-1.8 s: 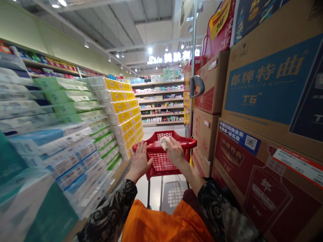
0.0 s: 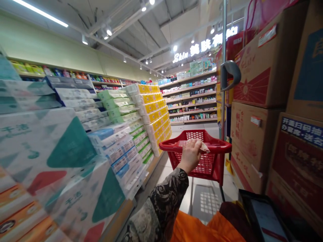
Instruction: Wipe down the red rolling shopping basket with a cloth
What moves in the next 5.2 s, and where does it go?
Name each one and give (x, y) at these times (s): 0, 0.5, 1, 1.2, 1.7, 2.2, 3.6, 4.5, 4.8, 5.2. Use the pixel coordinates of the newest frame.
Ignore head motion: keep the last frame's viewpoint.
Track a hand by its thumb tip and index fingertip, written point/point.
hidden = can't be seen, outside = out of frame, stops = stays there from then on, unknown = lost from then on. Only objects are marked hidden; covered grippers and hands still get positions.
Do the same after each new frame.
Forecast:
red rolling shopping basket: (198, 156) (197, 154) (194, 156) (196, 155) (197, 155) (198, 154) (192, 153) stops
small white cloth: (203, 147) (187, 142) (188, 146) (192, 147) (180, 140) (185, 140) (172, 144) (195, 151) (187, 151) (193, 152)
left hand: (202, 151)/(203, 143) (184, 146)/(185, 139) (182, 151)/(187, 142) (188, 149)/(190, 144) (180, 145)/(180, 133) (183, 145)/(186, 137) (169, 148)/(171, 142) (188, 156)/(193, 146) (182, 156)/(186, 145) (188, 157)/(192, 147)

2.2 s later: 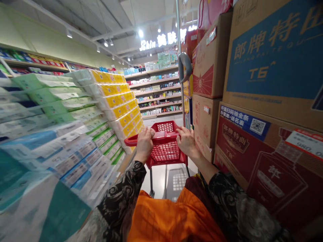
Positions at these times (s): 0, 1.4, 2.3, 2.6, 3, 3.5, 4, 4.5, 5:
red rolling shopping basket: (164, 143) (160, 144) (162, 143) (162, 144) (161, 144) (162, 142) (159, 144) (164, 150) (161, 151)
small white cloth: (152, 132) (140, 138) (161, 141) (154, 142) (159, 142) (177, 142) (171, 141) (169, 149) (166, 147)
left hand: (150, 137)/(152, 129) (136, 142)/(138, 136) (155, 147)/(159, 137) (149, 148)/(153, 137) (155, 148)/(159, 138) (172, 147)/(177, 137) (166, 145)/(170, 137) (165, 153)/(167, 145) (162, 149)/(164, 143)
right hand: (178, 135)/(175, 130) (170, 141)/(169, 134) (169, 137)/(166, 132) (172, 136)/(170, 131) (163, 144)/(161, 137) (183, 139)/(177, 134) (183, 137)/(179, 132) (180, 147)/(180, 141) (175, 148)/(173, 142)

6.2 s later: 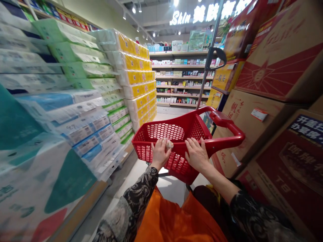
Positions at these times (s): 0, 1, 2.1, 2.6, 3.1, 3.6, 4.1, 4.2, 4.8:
red rolling shopping basket: (174, 143) (184, 144) (190, 146) (188, 146) (188, 146) (186, 149) (179, 145) stops
small white cloth: (170, 145) (175, 143) (183, 136) (188, 133) (196, 127) (227, 126) (201, 137) (214, 135) (186, 139)
left hand: (167, 148)/(167, 139) (174, 144)/(174, 137) (180, 136)/(181, 129) unknown
right hand: (187, 150)/(185, 141) (197, 149)/(196, 138) unknown

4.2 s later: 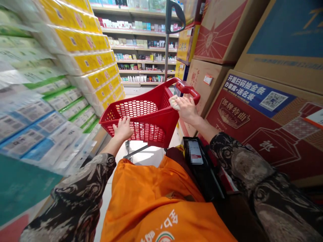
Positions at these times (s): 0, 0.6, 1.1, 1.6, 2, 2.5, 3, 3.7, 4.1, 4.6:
small white cloth: (174, 102) (151, 111) (113, 122) (107, 131) (123, 142) (128, 137) (138, 135) (148, 136) (155, 131) (158, 118)
left hand: (133, 127)/(130, 117) (125, 131)/(123, 119) (108, 145)/(101, 134) (110, 149)/(104, 137) (116, 150)/(112, 137) (123, 146)/(122, 133) (133, 143)/(132, 130) (143, 143)/(140, 130) (150, 141)/(149, 128) (156, 136)/(155, 122)
right hand: (177, 109)/(173, 101) (155, 117)/(150, 111) (119, 126)/(112, 123) (114, 136)/(106, 132) (126, 143)/(119, 140) (131, 141)/(124, 137) (142, 139)/(135, 136) (151, 138)/(146, 133) (157, 137)/(152, 132) (163, 125)/(158, 119)

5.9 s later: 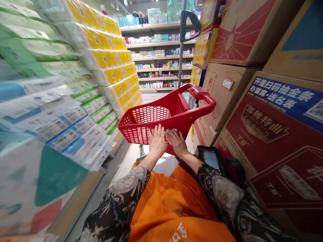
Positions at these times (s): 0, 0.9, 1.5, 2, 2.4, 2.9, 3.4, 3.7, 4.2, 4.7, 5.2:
red rolling shopping basket: (159, 122) (161, 121) (162, 121) (162, 122) (161, 120) (156, 124) (155, 126) (155, 126) (151, 127) (147, 125) (157, 121)
small white cloth: (169, 134) (141, 124) (132, 128) (125, 128) (135, 122) (197, 100) (186, 109) (185, 109) (175, 112) (159, 118) (166, 118)
left hand: (163, 139)/(163, 127) (139, 140)/(137, 128) (128, 142)/(125, 131) (123, 142)/(119, 130) (132, 135)/(129, 123) (147, 133)/(146, 121) (145, 137)/(142, 125) (143, 140)/(138, 127) (134, 145)/(132, 133) (140, 145)/(136, 132) (144, 152)/(142, 136)
right hand: (171, 138)/(166, 132) (143, 132)/(137, 126) (134, 136)/(128, 130) (125, 137)/(121, 133) (139, 129)/(134, 124) (198, 108)/(193, 101) (193, 115)/(185, 109) (190, 114)/(184, 108) (179, 120)/(173, 112) (162, 125)/(158, 118) (168, 125)/(164, 119)

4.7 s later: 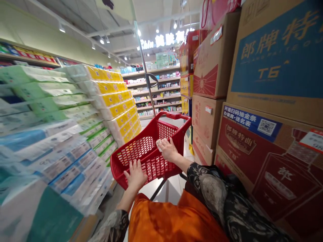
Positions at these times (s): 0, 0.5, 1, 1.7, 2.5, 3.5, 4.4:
red rolling shopping basket: (149, 151) (157, 147) (159, 142) stops
small white cloth: (159, 144) (165, 143) (164, 151) (164, 157) (166, 157) (165, 158) (150, 160)
left hand: (144, 173)/(139, 160) (148, 180)/(145, 163) (154, 175)/(152, 160) (150, 173)/(148, 159) (154, 175)/(152, 160) (151, 173)/(148, 160) (151, 175)/(149, 160)
right hand: (163, 150)/(158, 144) (168, 149)/(163, 144) (167, 157)/(162, 154) (167, 165)/(164, 158) (164, 162)/(165, 156) (164, 159)/(163, 155) (152, 160)/(151, 156)

